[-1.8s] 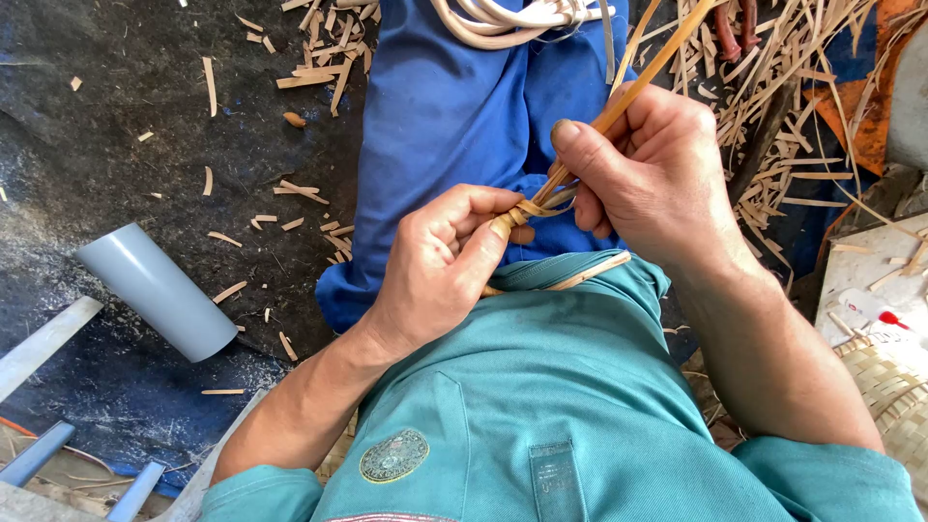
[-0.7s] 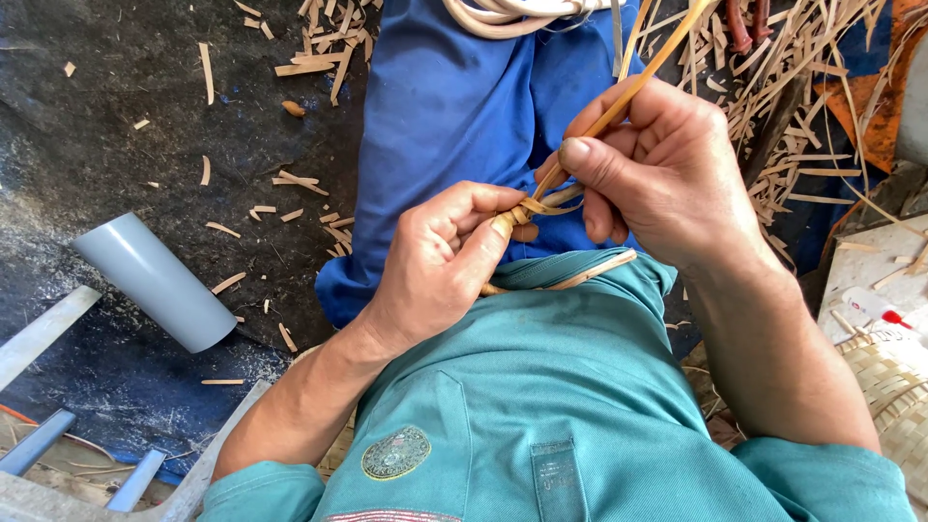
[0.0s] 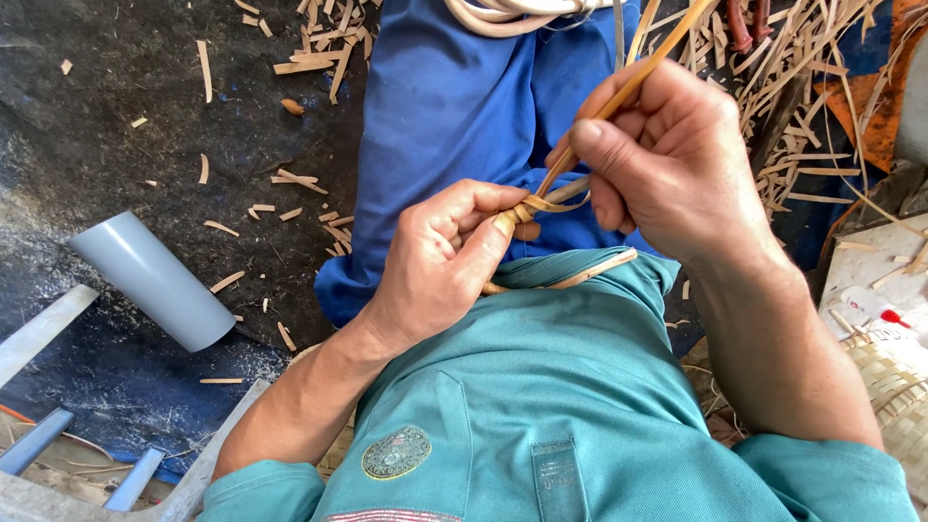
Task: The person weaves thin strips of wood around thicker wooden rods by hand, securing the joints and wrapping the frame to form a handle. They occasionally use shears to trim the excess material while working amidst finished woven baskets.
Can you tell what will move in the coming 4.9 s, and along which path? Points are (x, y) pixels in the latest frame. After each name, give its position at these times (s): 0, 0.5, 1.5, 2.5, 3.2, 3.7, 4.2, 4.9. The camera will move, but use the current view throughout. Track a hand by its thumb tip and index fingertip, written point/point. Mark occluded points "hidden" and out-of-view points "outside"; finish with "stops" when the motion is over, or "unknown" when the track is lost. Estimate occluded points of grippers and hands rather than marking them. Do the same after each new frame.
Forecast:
thin rattan strip: (616, 101) (605, 114) (603, 103) (673, 118) (641, 103) (603, 141) (595, 126) (598, 126)
left hand: (505, 220)/(526, 198) (508, 222)/(529, 201) (502, 219)/(525, 197) (494, 224)/(519, 196) (492, 222)/(513, 199) stops
right hand: (579, 122)/(587, 121) (564, 145)/(572, 136) (567, 127)/(575, 115) (691, 106)/(686, 96) (611, 111)/(623, 115) (570, 157)/(573, 156) (560, 143)/(566, 140) (563, 143)/(593, 119)

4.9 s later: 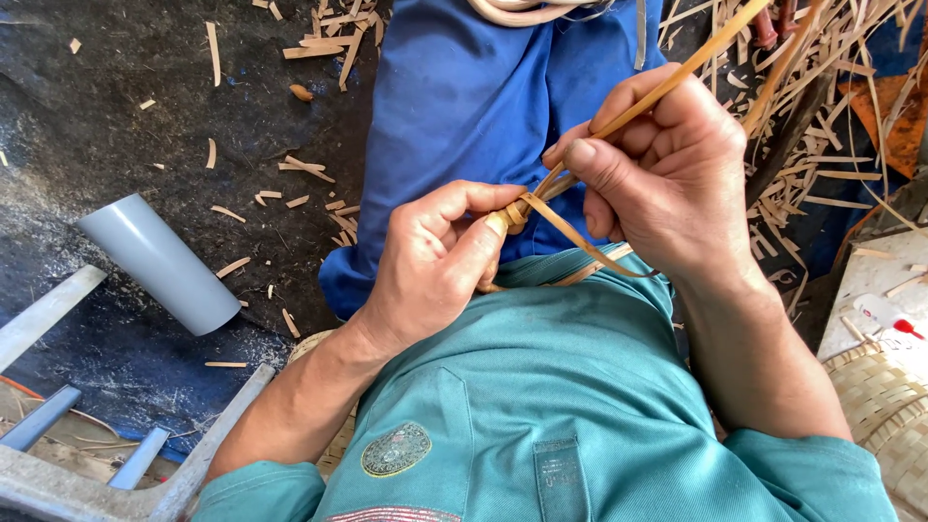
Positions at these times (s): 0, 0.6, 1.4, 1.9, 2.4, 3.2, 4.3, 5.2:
U-shaped wrapped rattan handle: (509, 218) (510, 218) (512, 220) (515, 221) (510, 222) (496, 216) (451, 271) (465, 215)
thin rattan strip: (616, 123) (611, 116) (600, 127) (596, 126) (574, 136) (571, 211) (411, 185) (492, 144)
left hand: (498, 222)/(522, 198) (498, 223)/(523, 199) (501, 224)/(523, 203) (504, 225)/(529, 203) (496, 225)/(521, 203) (485, 218)/(509, 198) (437, 287)/(445, 248) (455, 226)/(467, 193)
right hand: (580, 140)/(612, 116) (582, 129)/(597, 119) (570, 153)/(583, 142) (569, 150)/(571, 141) (546, 164)/(550, 160) (578, 217)/(588, 196) (497, 252)/(444, 189) (479, 228)/(475, 246)

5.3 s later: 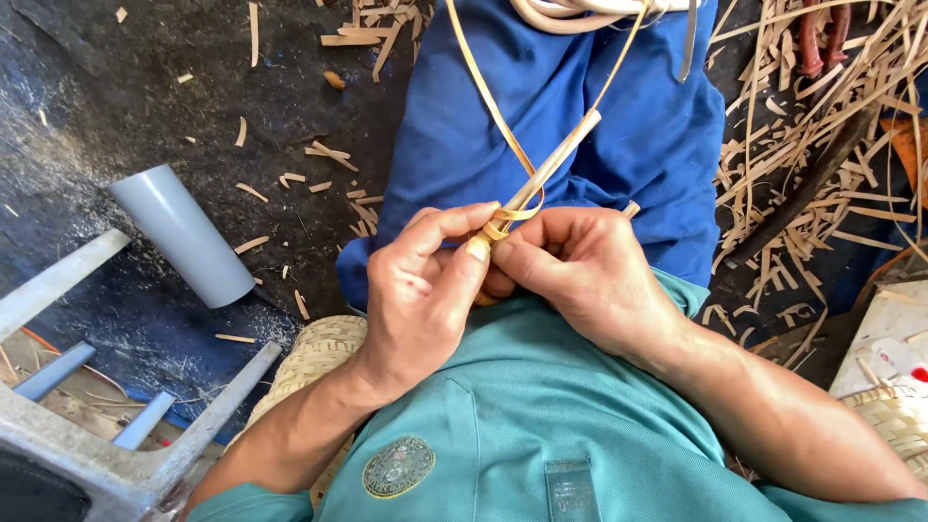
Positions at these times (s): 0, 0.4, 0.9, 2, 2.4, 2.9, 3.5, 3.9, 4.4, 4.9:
U-shaped wrapped rattan handle: (492, 232) (499, 241) (488, 254) (501, 245) (493, 242) (495, 236) (505, 239) (513, 240) (607, 156) (514, 281)
thin rattan strip: (522, 162) (521, 181) (573, 299) (568, 199) (567, 216) (528, 280) (523, 226) (533, 241) (557, 181) (559, 214)
left hand: (481, 245)/(496, 214) (485, 252)/(495, 220) (481, 241)/(493, 214) (488, 253)/(499, 222) (486, 245)/(497, 212) (488, 242)/(499, 210) (497, 243)/(511, 213) (505, 248)/(523, 221) (521, 254)/(535, 230) (507, 224)/(528, 193)
right hand: (502, 243)/(502, 269) (499, 272)/(506, 290) (715, 424)/(732, 416) (589, 121)/(574, 124) (637, 192)/(630, 168) (548, 315)/(548, 297) (548, 244)/(546, 200) (557, 251)/(571, 255) (523, 246)/(568, 260) (604, 265)/(604, 248)

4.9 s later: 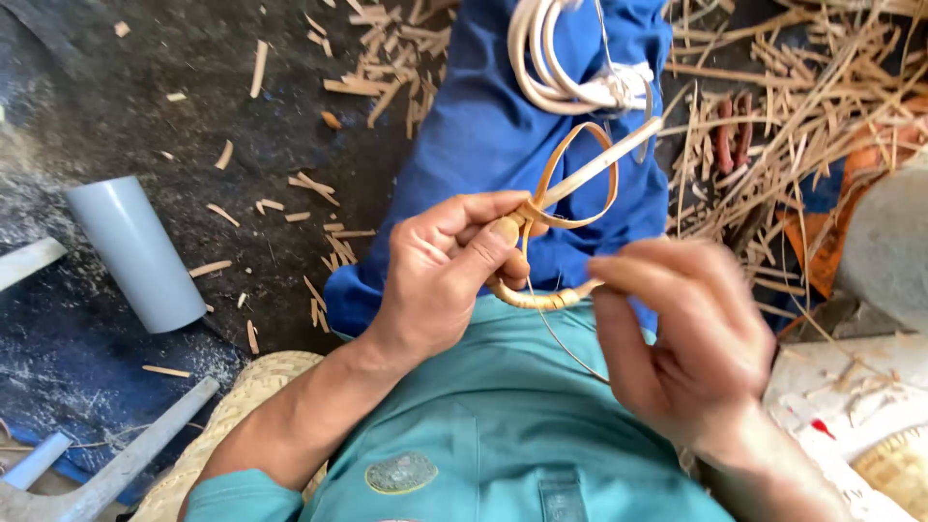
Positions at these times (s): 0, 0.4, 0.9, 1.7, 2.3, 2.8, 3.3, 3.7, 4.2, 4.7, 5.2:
U-shaped wrapped rattan handle: (510, 283) (517, 242) (518, 232) (496, 154) (580, 240) (587, 265) (597, 342) (614, 315) (579, 195) (589, 214) (543, 124)
thin rattan strip: (558, 222) (554, 197) (556, 179) (669, 216) (607, 249) (667, 171) (610, 286) (596, 275) (534, 121) (584, 243) (477, 130)
left hand: (510, 227)/(529, 201) (515, 209)/(534, 184) (520, 206)/(536, 180) (609, 269)/(652, 224) (562, 247)/(588, 214) (578, 217)/(619, 196) (568, 331)/(580, 338) (594, 346)/(640, 331) (568, 223)/(598, 178) (569, 169)/(603, 170) (450, 55)/(485, 46)
right hand: (611, 265)/(616, 247) (546, 208)/(550, 195) (545, 207)/(551, 196) (648, 274)/(645, 274) (614, 274)/(611, 275) (633, 216)/(632, 206) (589, 275)/(582, 256) (587, 267)/(602, 227) (581, 237)/(561, 236) (578, 248)/(585, 263) (474, 157)/(511, 161)

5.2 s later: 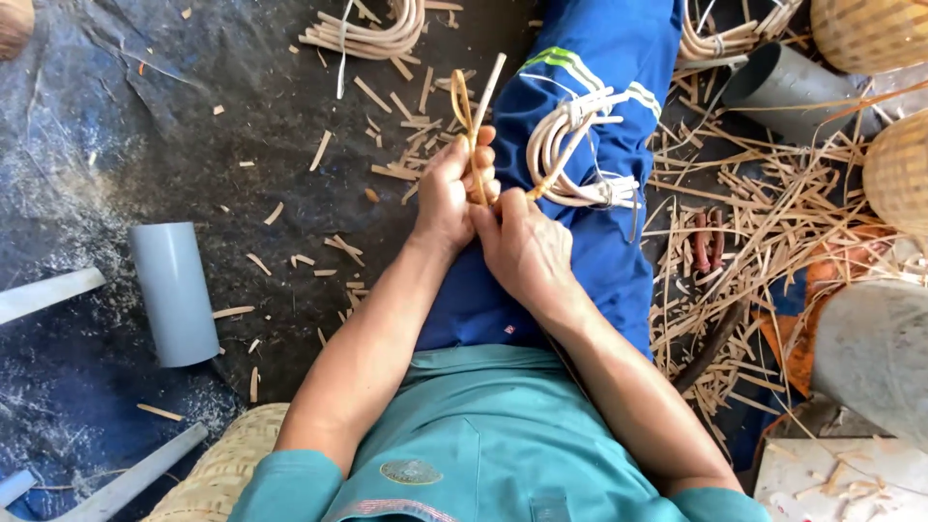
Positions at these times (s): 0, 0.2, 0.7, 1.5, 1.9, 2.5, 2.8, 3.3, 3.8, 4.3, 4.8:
U-shaped wrapped rattan handle: (528, 194) (522, 191) (540, 200) (539, 192) (536, 195) (542, 199) (519, 193) (508, 176) (512, 244) (568, 244) (540, 271)
thin rattan strip: (478, 188) (492, 188) (514, 212) (518, 209) (536, 244) (509, 205) (471, 194) (465, 166) (509, 222) (556, 218) (670, 333)
left hand: (459, 135)/(486, 133) (467, 129)/(491, 125) (495, 131)/(517, 131) (490, 120)/(516, 124) (496, 123)/(516, 127) (490, 158)/(515, 158) (443, 91)/(466, 124) (456, 75)/(456, 124) (448, 113)/(480, 154) (525, 197)/(539, 177) (534, 234)/(545, 212)
right hand: (476, 208)/(503, 216) (485, 207)/(504, 224) (511, 234)/(523, 252) (517, 231)/(533, 258) (541, 284)/(554, 306) (507, 217)/(515, 233) (465, 203)/(495, 226) (470, 181)/(495, 201) (515, 257)/(547, 238) (549, 274)/(561, 253) (520, 320)/(531, 278)

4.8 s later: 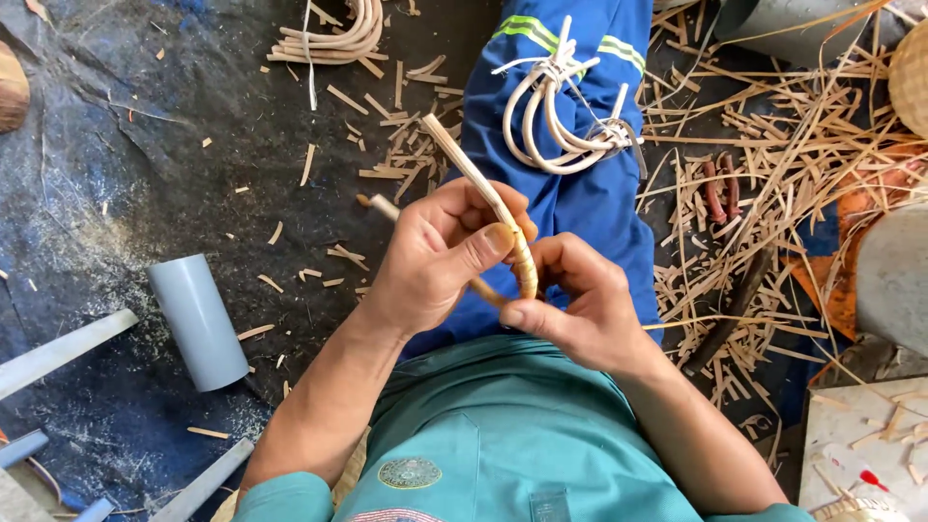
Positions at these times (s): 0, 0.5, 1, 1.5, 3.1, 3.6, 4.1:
U-shaped wrapped rattan handle: (523, 268) (517, 244) (488, 198) (458, 187) (392, 107) (618, 170) (562, 166)
thin rattan strip: (660, 326) (666, 341) (683, 324) (612, 287) (532, 12) (640, 146) (607, 131)
yellow-handled shears: hidden hidden hidden (672, 311) (614, 354) (666, 363) (749, 376)
left hand: (508, 234)/(520, 207) (522, 256)/(504, 224) (400, 176)/(411, 180) (406, 132)/(397, 189) (344, 129)/(360, 133) (543, 184)/(557, 172) (513, 213)/(511, 196)
right hand: (509, 319)/(520, 273) (510, 283)/(520, 261) (426, 235)/(430, 230) (414, 233)/(418, 239) (600, 381)/(604, 375) (632, 387)/(637, 378) (702, 405)/(719, 401)

